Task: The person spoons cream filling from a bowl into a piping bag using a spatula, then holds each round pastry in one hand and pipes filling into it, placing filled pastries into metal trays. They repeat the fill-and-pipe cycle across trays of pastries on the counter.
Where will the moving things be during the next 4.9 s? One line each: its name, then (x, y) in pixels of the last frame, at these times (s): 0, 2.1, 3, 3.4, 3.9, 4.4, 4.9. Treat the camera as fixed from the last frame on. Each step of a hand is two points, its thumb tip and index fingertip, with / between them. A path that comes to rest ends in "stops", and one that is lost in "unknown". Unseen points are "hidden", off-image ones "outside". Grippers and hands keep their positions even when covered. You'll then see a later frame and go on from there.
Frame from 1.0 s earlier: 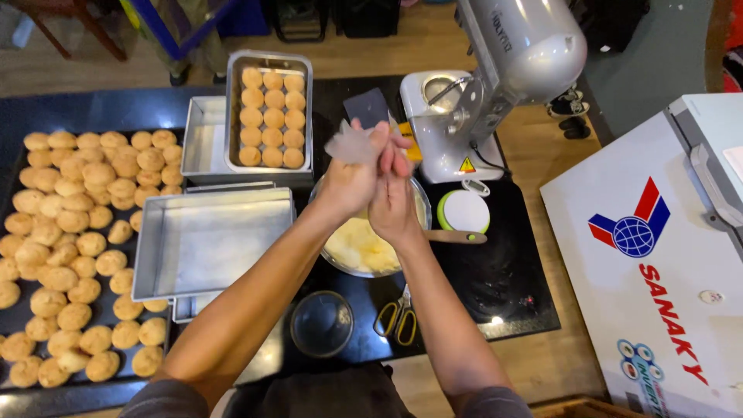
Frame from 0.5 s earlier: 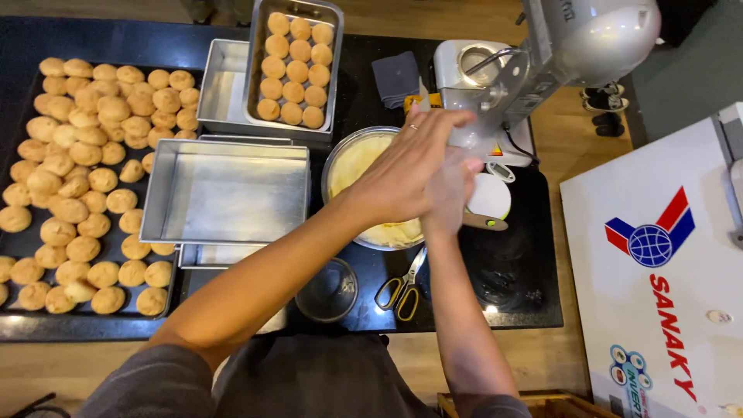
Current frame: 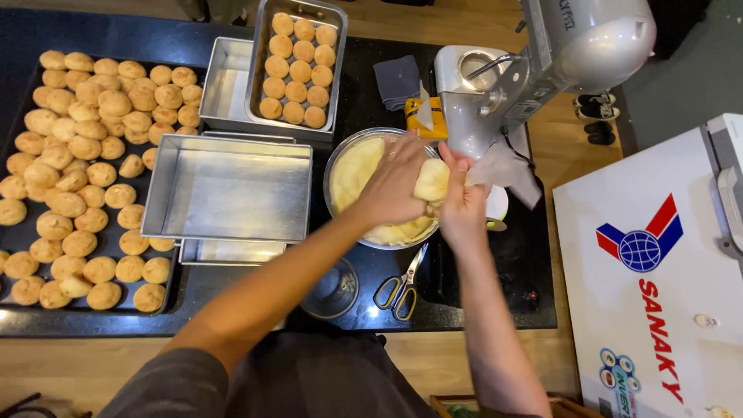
cream-filled piping bag: (437, 180) hidden hidden (529, 229) (491, 246) (497, 252) (487, 222)
round golden pastry: hidden hidden hidden (130, 167) (133, 127) (376, 155) (409, 175)
left hand: (427, 205)/(429, 160) (143, 157)/(137, 147) (150, 164)/(149, 157) (158, 174)/(143, 162) (133, 127)/(132, 126) (364, 152)/(374, 143) (395, 169)/(409, 158)

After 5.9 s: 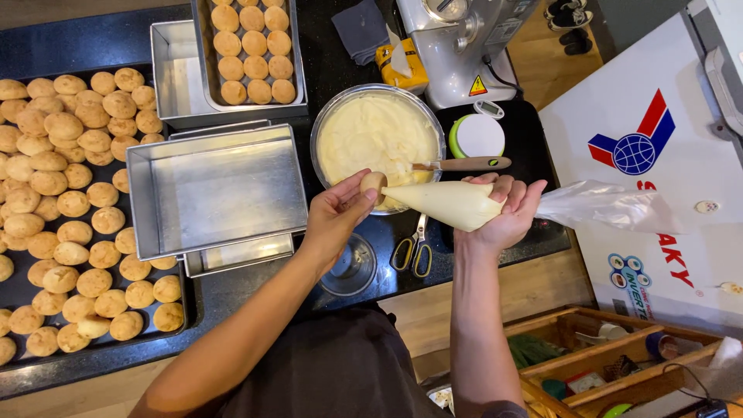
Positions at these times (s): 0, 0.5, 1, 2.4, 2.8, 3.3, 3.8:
cream-filled piping bag: (457, 203) (454, 203) (453, 202) (458, 201) (460, 203) (482, 211) (485, 210)
round golden pastry: (373, 187) (372, 187) (372, 188) (381, 185) (382, 185) (391, 202) (376, 186)
left hand: (371, 194)/(371, 172) (372, 195)/(371, 173) (371, 194)/(370, 173) (384, 196)/(381, 174) (387, 196)/(382, 178) (381, 220)/(390, 201) (381, 199)/(376, 180)
right hand: (549, 187)/(510, 210) (542, 181)/(507, 208) (538, 180)/(503, 207) (533, 184)/(505, 208) (538, 191)/(510, 210) (564, 209)/(530, 227) (566, 210)/(535, 225)

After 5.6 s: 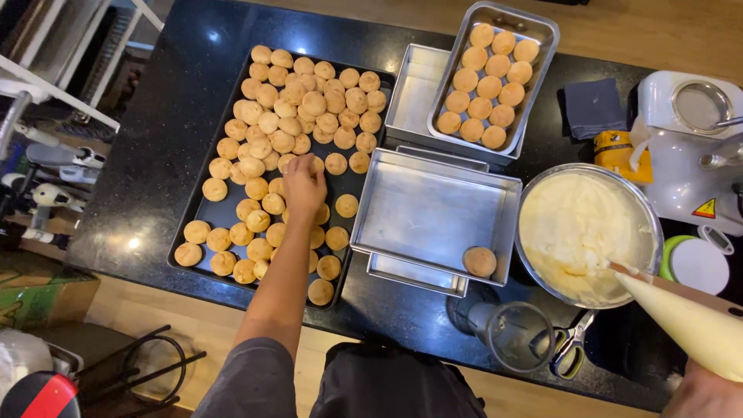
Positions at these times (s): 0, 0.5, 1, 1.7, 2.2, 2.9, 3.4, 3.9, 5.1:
cream-filled piping bag: hidden hidden (687, 292) (656, 325) (703, 357) (697, 347) (686, 343) (682, 339) (677, 347)
round golden pastry: hidden (253, 158) (265, 144) (550, 268) (597, 295) (592, 293) stops
left hand: (319, 171)/(311, 155) (282, 172)/(263, 157) (270, 146)/(256, 139) (534, 264)/(546, 236) (587, 306)/(594, 262) (586, 301)/(590, 264) (585, 301)/(588, 266) (586, 305)/(587, 265) (571, 300)/(597, 274)

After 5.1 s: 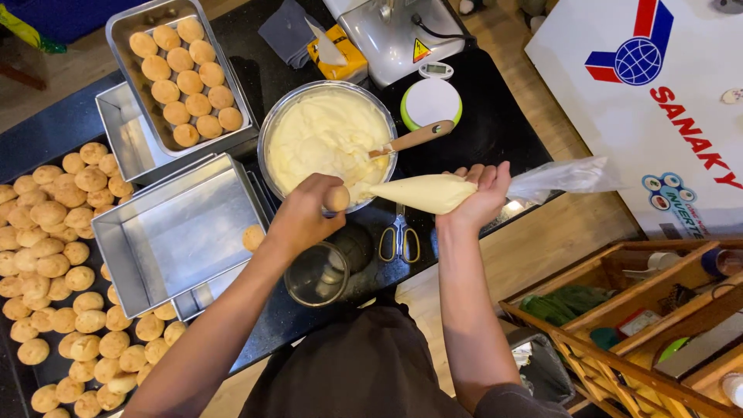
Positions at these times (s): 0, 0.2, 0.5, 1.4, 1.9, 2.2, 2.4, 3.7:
cream-filled piping bag: (435, 193) (436, 195) (444, 198) (450, 196) (459, 199) (459, 195) (456, 196) (342, 115)
round golden pastry: (337, 199) (347, 205) (298, 200) (319, 189) (354, 203) (302, 207) (234, 211) (283, 200)
left hand: (340, 213)/(340, 182) (344, 222)/(351, 195) (302, 218)/(300, 190) (325, 206)/(320, 175) (348, 221)/(357, 194) (311, 227)/(301, 193) (252, 219)/(233, 198) (338, 85)/(361, 101)
right hand: (508, 163)/(484, 191) (510, 167)/(486, 194) (517, 169)/(493, 197) (530, 169)/(507, 197) (538, 176)/(514, 203) (538, 174)/(515, 198) (532, 173)/(511, 199) (348, 138)/(347, 107)

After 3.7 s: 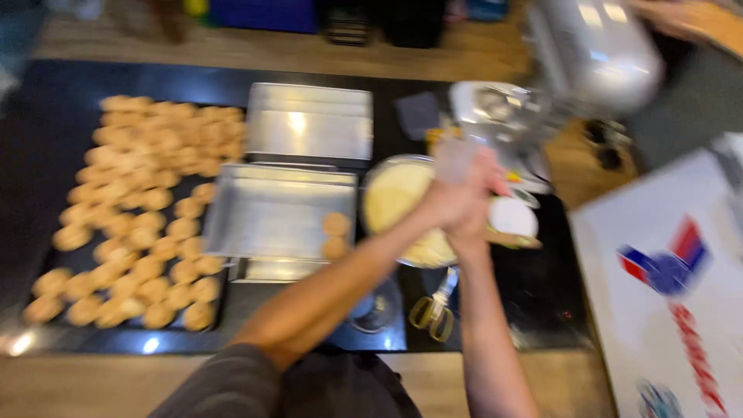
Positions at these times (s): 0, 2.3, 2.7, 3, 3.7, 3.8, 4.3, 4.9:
cream-filled piping bag: (462, 174) (522, 276) (537, 255) (508, 222) (505, 219) (504, 219) (502, 220) (504, 227)
round golden pastry: hidden (174, 153) (396, 182) (438, 196) (438, 206) stops
left hand: (484, 154)/(490, 172) (182, 152)/(181, 148) (384, 181)/(388, 167) (425, 197)/(435, 183) (438, 217)/(437, 193) (438, 217)/(437, 193) (438, 217)/(437, 195) (442, 221)/(439, 200)
right hand: (451, 192)/(458, 170) (585, 291)/(557, 278) (618, 274)/(581, 268) (591, 226)/(550, 229) (592, 204)/(551, 224) (589, 204)/(550, 224) (582, 205)/(547, 226) (580, 217)/(549, 234)

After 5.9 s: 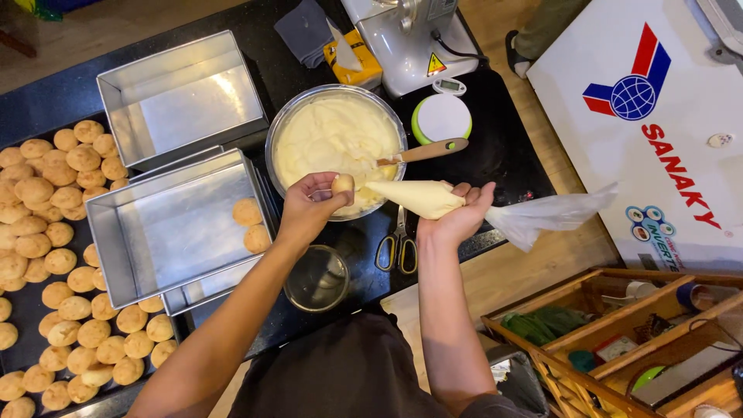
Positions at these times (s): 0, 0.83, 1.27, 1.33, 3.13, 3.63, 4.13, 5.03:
cream-filled piping bag: (425, 199) (420, 188) (447, 200) (450, 201) hidden hidden (466, 158) (385, 215)
round golden pastry: (342, 186) (339, 195) (364, 216) (364, 218) (269, 184) stops
round golden pastry: (6, 336) (6, 336) (6, 336) (6, 336) outside outside outside (238, 234)
left hand: (349, 197)/(340, 180) (347, 210)/(332, 175) (359, 234)/(365, 184) (363, 241)/(364, 187) (43, 284)/(20, 287) (42, 277)/(27, 276) (22, 287)/(11, 289) (278, 234)/(283, 194)
right hand: (493, 186)/(467, 201) (493, 168)/(454, 190) (522, 190)/(487, 207) (524, 190)/(489, 208) unknown

